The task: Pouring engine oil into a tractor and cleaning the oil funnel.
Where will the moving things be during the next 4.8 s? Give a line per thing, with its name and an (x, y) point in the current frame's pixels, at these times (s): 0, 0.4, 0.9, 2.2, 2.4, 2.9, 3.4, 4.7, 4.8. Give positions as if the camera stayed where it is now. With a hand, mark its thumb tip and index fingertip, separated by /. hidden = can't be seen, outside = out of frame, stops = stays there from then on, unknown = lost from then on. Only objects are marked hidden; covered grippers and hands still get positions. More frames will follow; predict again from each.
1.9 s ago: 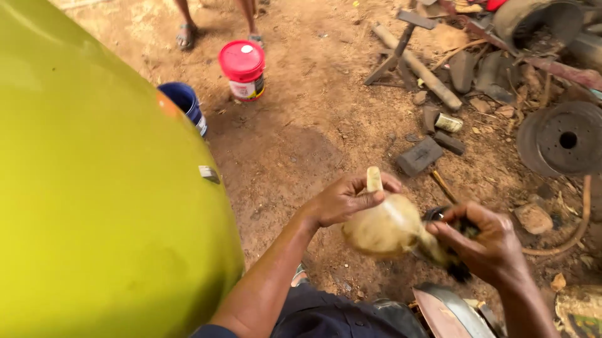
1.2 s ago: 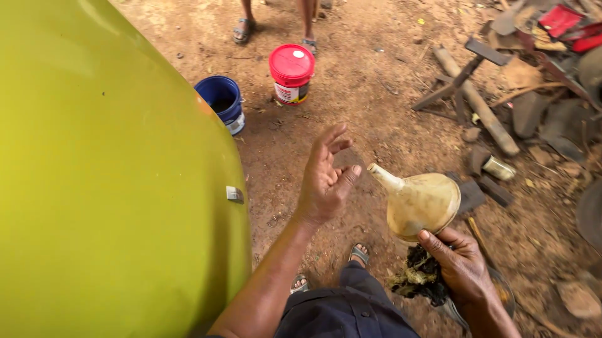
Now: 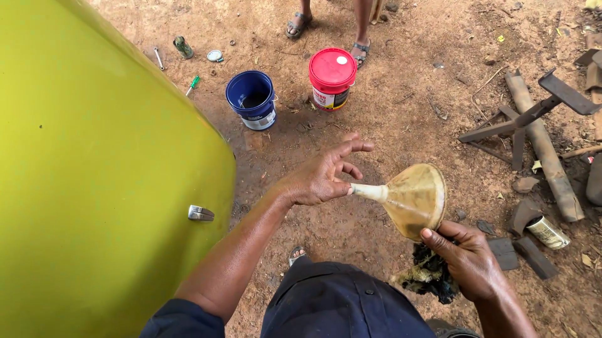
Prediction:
cream plastic funnel: (412, 200) (416, 201) (405, 203) (385, 175) (387, 171) (389, 166) (411, 192) (349, 193) (351, 196)
black and white cotton waste rag: (429, 272) (425, 271) (410, 274) hidden hidden (388, 242) (418, 266) (382, 262) (383, 262)
left hand: (348, 192)/(373, 146) (339, 171)/(343, 156) (353, 188)/(349, 175) (415, 244)/(413, 229) (415, 252)/(419, 232) (376, 195)/(368, 187) (342, 184)/(342, 178) (320, 158)/(339, 156) (322, 159)/(340, 156)
right hand: (425, 233)/(414, 226) (427, 228)/(416, 221) (413, 233)/(404, 226) (394, 228)/(387, 220) (396, 223)/(386, 219) (402, 211)/(396, 201) (427, 229)/(421, 209) (356, 262)/(360, 230) (357, 261)/(362, 229)

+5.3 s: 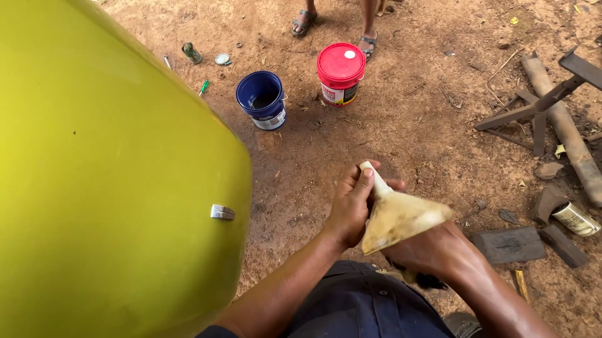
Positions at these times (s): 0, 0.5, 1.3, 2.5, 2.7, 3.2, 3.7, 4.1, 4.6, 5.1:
cream plastic funnel: (400, 216) (403, 218) (417, 221) (456, 215) (416, 183) (411, 169) (450, 205) (443, 235) (378, 182) (368, 123)
black and white cotton waste rag: (421, 277) (409, 270) (422, 264) (442, 286) (450, 265) (507, 245) (512, 231) (479, 217) (516, 194) (431, 146)
left hand: (366, 169)/(378, 165) (367, 171)/(378, 165) (390, 179)/(398, 176) (440, 224)/(447, 206) (436, 223)/(444, 194) (436, 214)/(458, 198) (451, 213)/(454, 197) (451, 216)/(455, 199) (430, 200)/(436, 182) (411, 134)/(418, 126)
right hand: (379, 231)/(378, 212) (389, 240)/(380, 222) (410, 236)/(399, 202) (456, 237)/(431, 214) (457, 230)/(444, 224) (537, 221)/(508, 203) (522, 219)/(516, 187) (497, 212)/(494, 181) (513, 175)/(519, 164) (439, 128)/(443, 122)

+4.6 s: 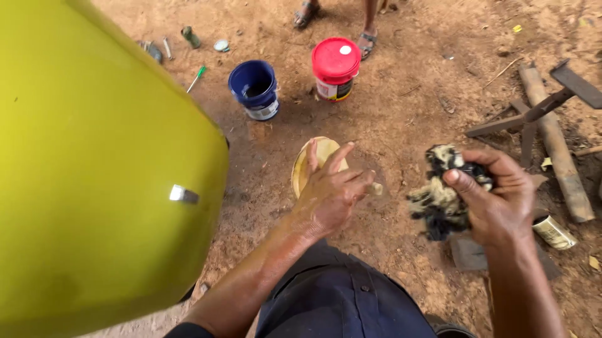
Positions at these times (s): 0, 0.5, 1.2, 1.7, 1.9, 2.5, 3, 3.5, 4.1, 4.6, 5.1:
cream plastic funnel: (320, 171) (325, 113) (350, 49) (360, 16) (348, 11) outside (249, 10) (218, 32) (161, 28) (117, 16) (53, 42)
black and white cotton waste rag: (447, 192) (385, 141) (417, 69) outside outside outside (275, 9) (294, 21) (197, 13) (155, 16) (79, 25)
left hand: (367, 192)/(375, 176) (364, 127)/(372, 120) (327, 26)/(336, 25) (328, 7)/(350, 2) (317, 6)/(330, 0) outside (224, 24)/(230, 20) (202, 45)/(203, 34) (153, 47)/(155, 47) (139, 54)/(141, 76) (44, 26)/(35, 46)
right hand: (445, 173)/(452, 162) (395, 124)/(398, 118) (437, 26)/(435, 27) outside outside outside outside/(265, 7) (282, 17)/(280, 22) (176, 12)/(175, 23) (134, 12)/(139, 21) (55, 28)/(64, 38)

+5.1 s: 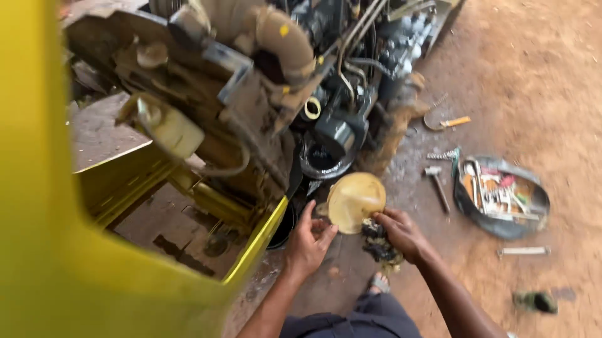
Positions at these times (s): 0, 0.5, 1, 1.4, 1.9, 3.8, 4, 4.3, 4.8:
cream plastic funnel: (356, 203) (338, 115) (333, 105) (326, 101) (322, 105) hidden (321, 118) stops
black and white cotton waste rag: (381, 244) (418, 201) (436, 222) (476, 204) (487, 209) hidden hidden (339, 179) (336, 158)
grey metal oil can: (379, 212) (379, 212) (379, 212) (379, 212) (379, 212) (388, 214) (403, 210) (443, 199) (457, 132)
left hand: (332, 226)/(314, 202) (328, 126)/(323, 125) (321, 115)/(319, 121) (316, 112)/(313, 116) (308, 106)/(307, 116) unknown
right hand: (375, 213)/(367, 214) (417, 175)/(408, 180) (437, 195)/(428, 201) (472, 179)/(465, 186) (483, 185)/(477, 193) (391, 225)/(395, 222) (405, 221)/(410, 218) (445, 202)/(450, 201) (471, 127)/(474, 122)

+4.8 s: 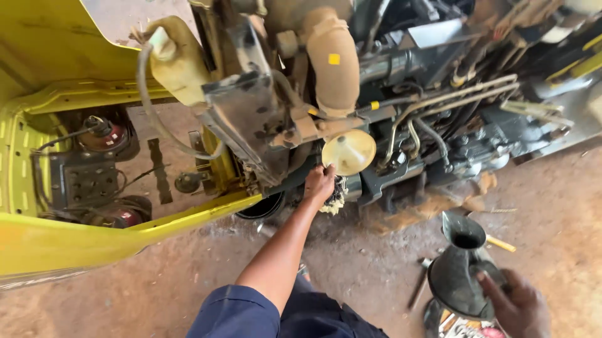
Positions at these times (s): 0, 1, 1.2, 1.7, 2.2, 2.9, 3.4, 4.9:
cream plastic funnel: (348, 152) (358, 148) (359, 149) (359, 147) (361, 146) stops
grey metal oil can: (465, 270) (434, 174) (431, 170) (445, 153) (450, 148) (450, 139) (457, 134) (474, 122)
left hand: (333, 165)/(326, 174) (348, 162)/(351, 176) (349, 161)/(352, 178) (351, 161)/(355, 182) (353, 160)/(357, 180) (353, 160)/(358, 177) stops
right hand: (481, 281)/(489, 278) (413, 149)/(437, 134) (400, 142)/(421, 120) (403, 128)/(425, 99) (402, 123)/(424, 94) (403, 118)/(426, 95) (411, 114)/(434, 97) (423, 102)/(446, 89)

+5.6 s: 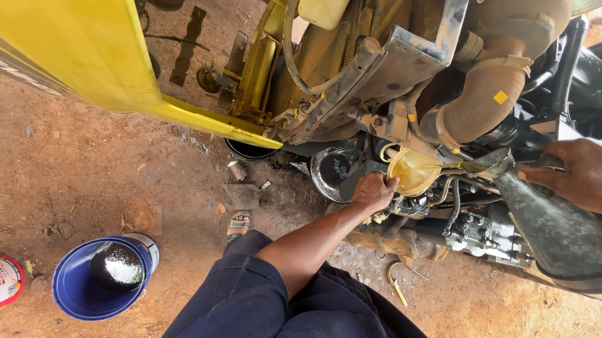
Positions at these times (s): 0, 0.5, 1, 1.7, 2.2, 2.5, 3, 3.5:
grey metal oil can: (549, 223) (560, 218) (566, 213) (568, 203) (567, 199) (567, 196) (567, 192) (570, 188)
right hand: (521, 178)/(539, 178) (529, 178)/(546, 175) (537, 173)/(554, 170) (542, 170)/(561, 165) (537, 170)/(558, 162) (535, 168)/(554, 157) (537, 165)/(553, 152) (540, 161)/(544, 135)

